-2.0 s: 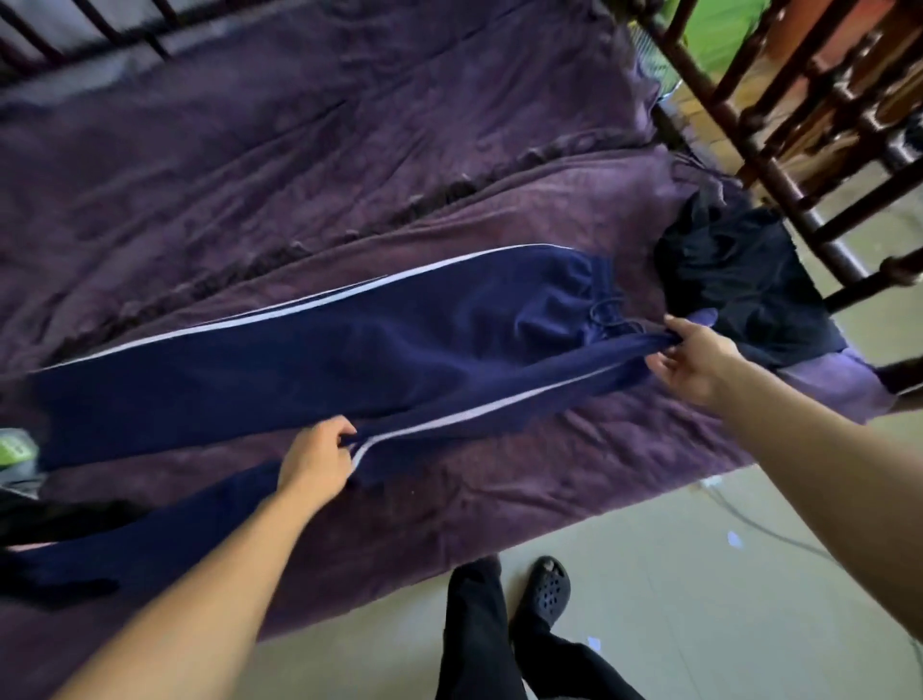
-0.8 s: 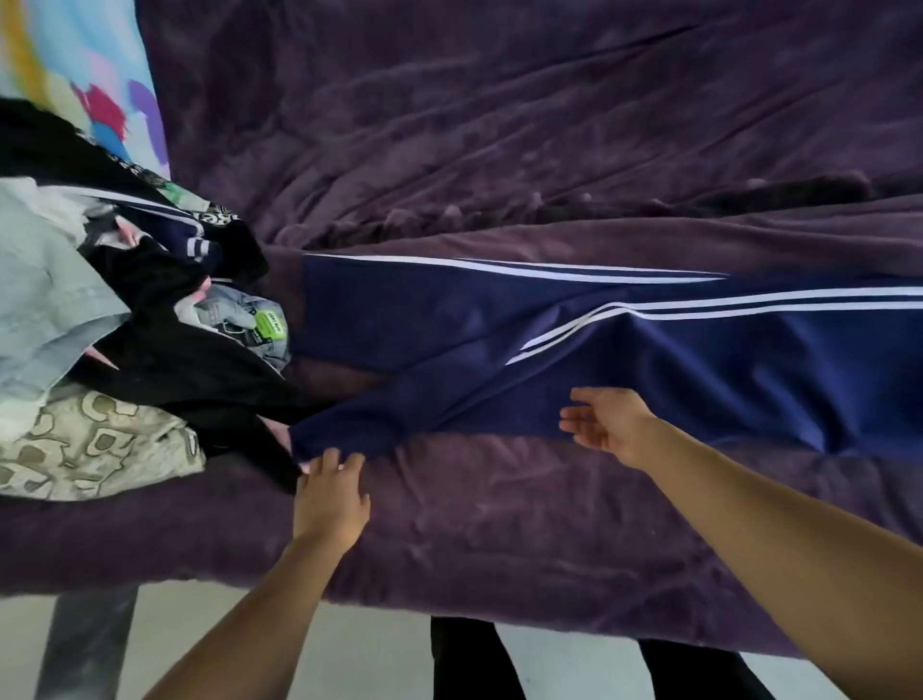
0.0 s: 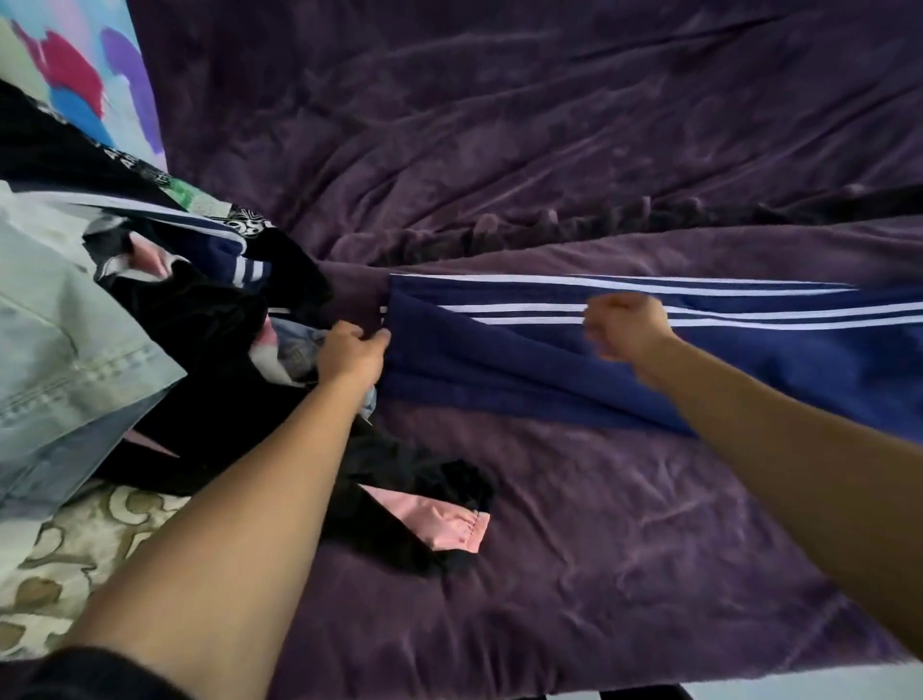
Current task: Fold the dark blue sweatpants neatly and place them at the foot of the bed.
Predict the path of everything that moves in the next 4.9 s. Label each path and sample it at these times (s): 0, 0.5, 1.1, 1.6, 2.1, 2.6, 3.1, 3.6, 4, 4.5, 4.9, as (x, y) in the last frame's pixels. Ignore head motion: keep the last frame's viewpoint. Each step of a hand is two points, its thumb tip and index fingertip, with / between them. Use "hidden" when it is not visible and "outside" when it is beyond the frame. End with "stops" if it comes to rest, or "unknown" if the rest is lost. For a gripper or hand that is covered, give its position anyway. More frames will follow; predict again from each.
dark blue sweatpants with white stripes: (678, 343) (662, 376) (667, 366) (785, 368) (735, 376) (760, 370) (683, 376) (689, 378) (632, 369) (621, 373) (619, 388)
left hand: (384, 328)/(367, 340) (375, 393)/(376, 373) (442, 325)/(426, 334) (779, 334)/(754, 329) (817, 411)/(804, 381) (822, 445)/(795, 436) (731, 430)/(711, 401) (675, 439)/(673, 433) (572, 450)/(569, 437) (588, 342)/(546, 330) (629, 357)/(614, 313)
right hand: (586, 310)/(582, 309) (617, 445)/(598, 430) (581, 378)/(594, 329) (821, 395)/(817, 374) outside outside outside (920, 359)/outside (716, 351)/(728, 314) (747, 369)/(767, 339) (733, 396)/(760, 353)

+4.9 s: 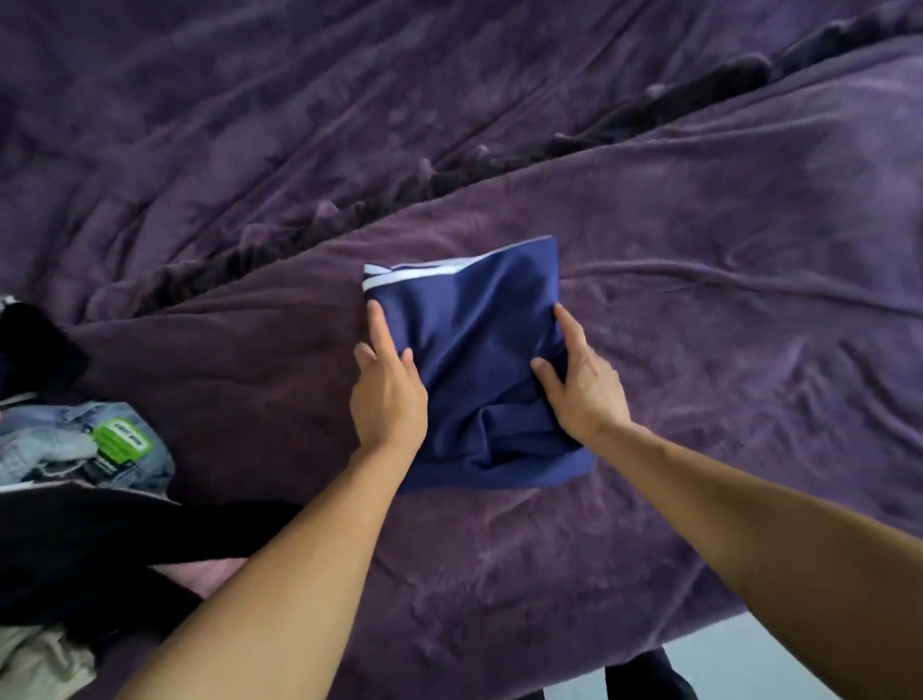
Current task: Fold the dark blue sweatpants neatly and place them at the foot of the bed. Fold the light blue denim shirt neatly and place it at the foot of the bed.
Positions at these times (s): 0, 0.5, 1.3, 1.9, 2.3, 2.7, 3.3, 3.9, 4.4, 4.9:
dark blue sweatpants with white stripes: (476, 368) (680, 447) outside outside outside outside outside hidden hidden hidden
left hand: (406, 349)/(373, 303) (730, 405)/(707, 370) outside outside outside outside outside outside outside outside
right hand: (538, 360)/(559, 304) (875, 440)/(859, 391) outside outside outside outside outside outside outside outside

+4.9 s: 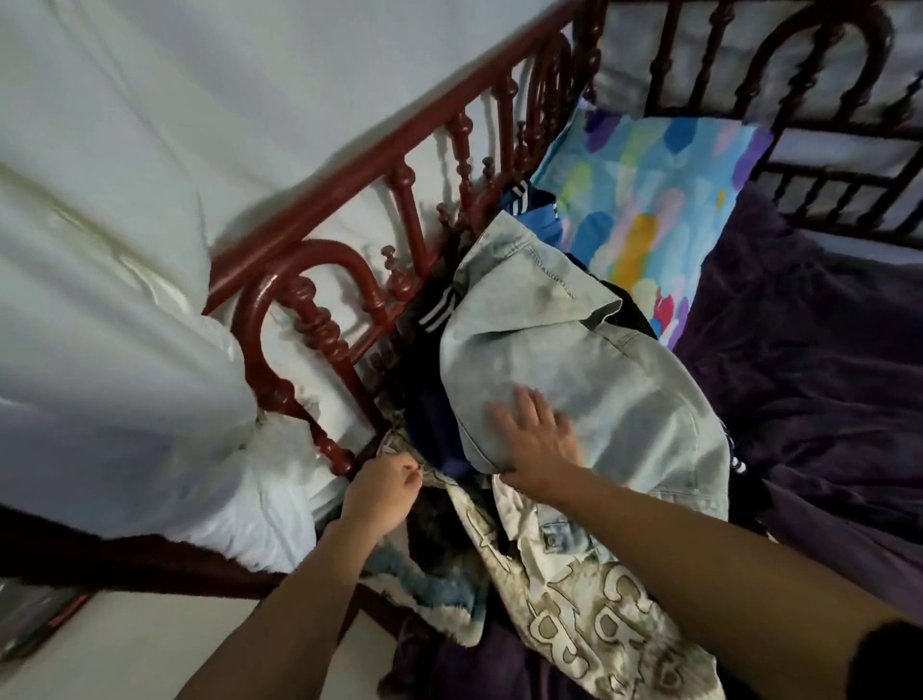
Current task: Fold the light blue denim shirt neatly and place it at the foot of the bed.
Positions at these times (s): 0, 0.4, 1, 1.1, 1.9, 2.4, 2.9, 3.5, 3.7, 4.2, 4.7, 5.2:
light blue denim shirt: (577, 382) (603, 377) (705, 480) (704, 477) (871, 535) (731, 475) (767, 478) (820, 431) (869, 432) (913, 549) outside outside
left hand: (414, 471)/(416, 476) (490, 338)/(473, 317) (594, 450)/(590, 454) (588, 452)/(589, 453) outside/(916, 405) outside/(854, 170) outside outside outside outside unknown
right hand: (502, 471)/(491, 401) (715, 435)/(693, 425) (686, 518)/(707, 458) (664, 513)/(683, 460) outside (906, 503)/(900, 486) (887, 508)/(910, 467) outside unknown

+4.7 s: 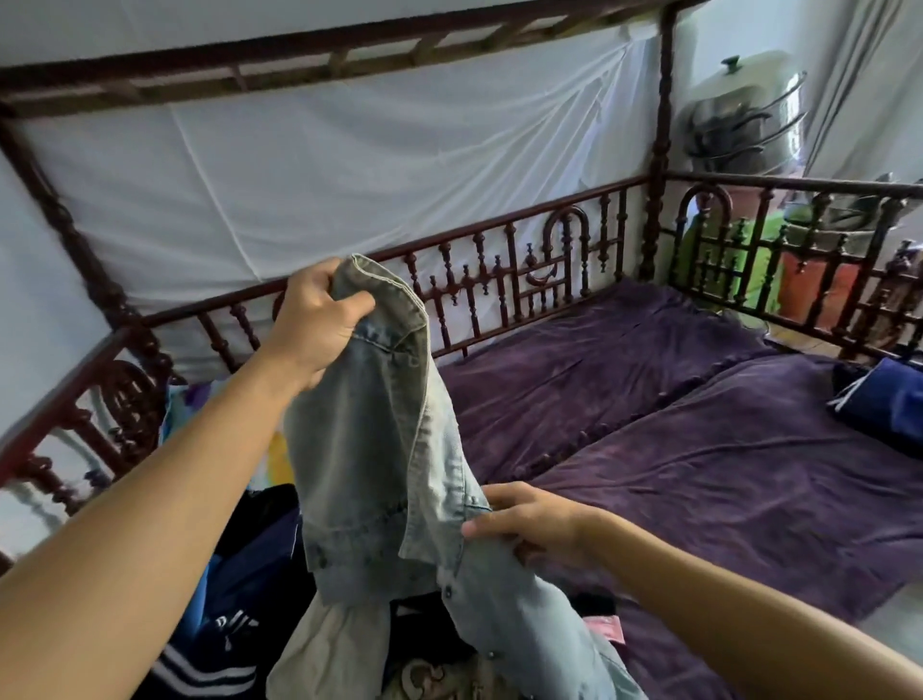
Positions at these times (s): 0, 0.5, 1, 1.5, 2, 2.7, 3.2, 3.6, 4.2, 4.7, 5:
light blue denim shirt: (411, 483) (559, 477) (688, 452) (653, 386) (706, 420) (755, 439) (730, 487) (730, 481) (725, 479) (722, 478) (730, 484)
left hand: (371, 304)/(384, 291) (529, 380)/(460, 312) (568, 306)/(561, 301) (527, 241)/(539, 218) (689, 312)/(684, 307) (717, 393)/(714, 392) (649, 503)/(641, 491) (643, 523)/(639, 512) (583, 451)/(579, 451) (695, 515)/(680, 508) (713, 544)/(703, 543)
right hand: (462, 545)/(456, 536) (624, 312)/(669, 333) (755, 311)/(809, 315) (722, 303)/(748, 331) (813, 365)/(830, 390) (856, 427)/(869, 436) (761, 455)/(737, 438) (776, 449)/(757, 442) (705, 421)/(711, 418) (766, 456)/(763, 456) (830, 482)/(832, 478)

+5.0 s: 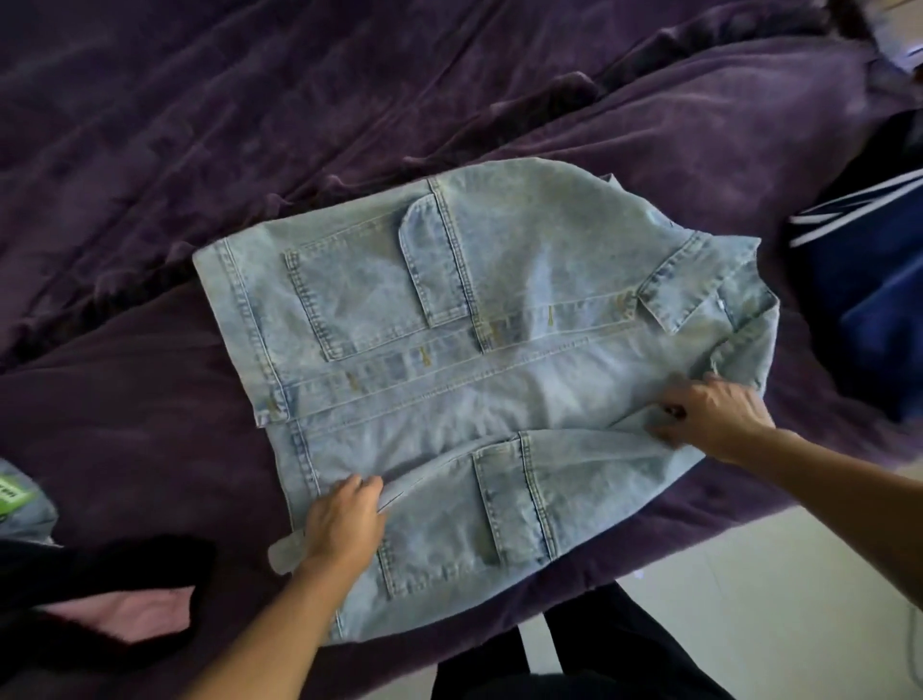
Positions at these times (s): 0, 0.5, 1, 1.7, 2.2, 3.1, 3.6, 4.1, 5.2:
light blue denim shirt: (490, 382) (495, 390) (506, 391) (495, 372) (494, 359) (481, 276) (475, 281) (414, 282) (350, 299)
left hand: (386, 504)/(380, 490) (410, 562)/(405, 540) (427, 567)/(426, 554) (302, 424)/(299, 402) (426, 598)/(441, 516) (284, 241)/(276, 208) (443, 351)/(442, 320) (382, 383)/(376, 368) (300, 366)/(311, 352)
right hand: (648, 422)/(661, 408) (672, 439)/(673, 432) (695, 359)/(692, 357) (670, 307)/(678, 272) (657, 450)/(638, 392) (627, 180)/(631, 147) (705, 236)/(739, 255) (484, 260)/(488, 189) (400, 257)/(414, 204)

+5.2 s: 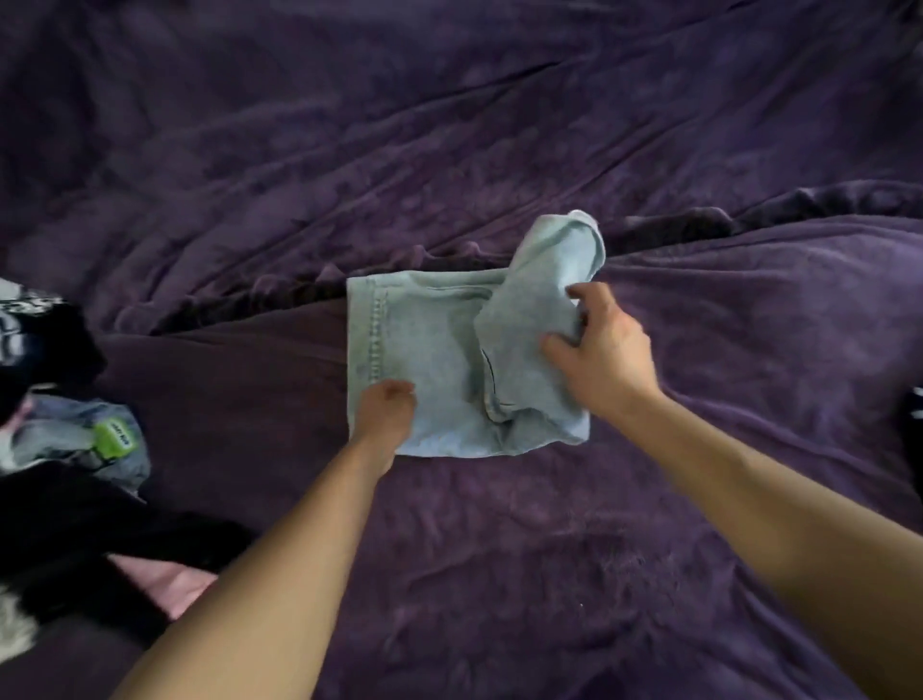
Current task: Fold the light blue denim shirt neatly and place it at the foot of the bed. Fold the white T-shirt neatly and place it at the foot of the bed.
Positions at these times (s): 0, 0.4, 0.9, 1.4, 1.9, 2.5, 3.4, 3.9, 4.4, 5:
light blue denim shirt: (476, 354) (406, 353) (421, 356) (420, 360) (671, 369) outside outside outside hidden hidden
left hand: (408, 400)/(419, 390) (258, 413)/(269, 410) (380, 346)/(358, 312) (384, 375)/(359, 344) (635, 355)/(604, 326) outside outside (786, 674)/(742, 643) outside outside
right hand: (548, 333)/(570, 291) (377, 389)/(385, 356) (436, 371)/(457, 332) (448, 374)/(484, 337) (741, 367)/(769, 325) outside outside outside outside outside

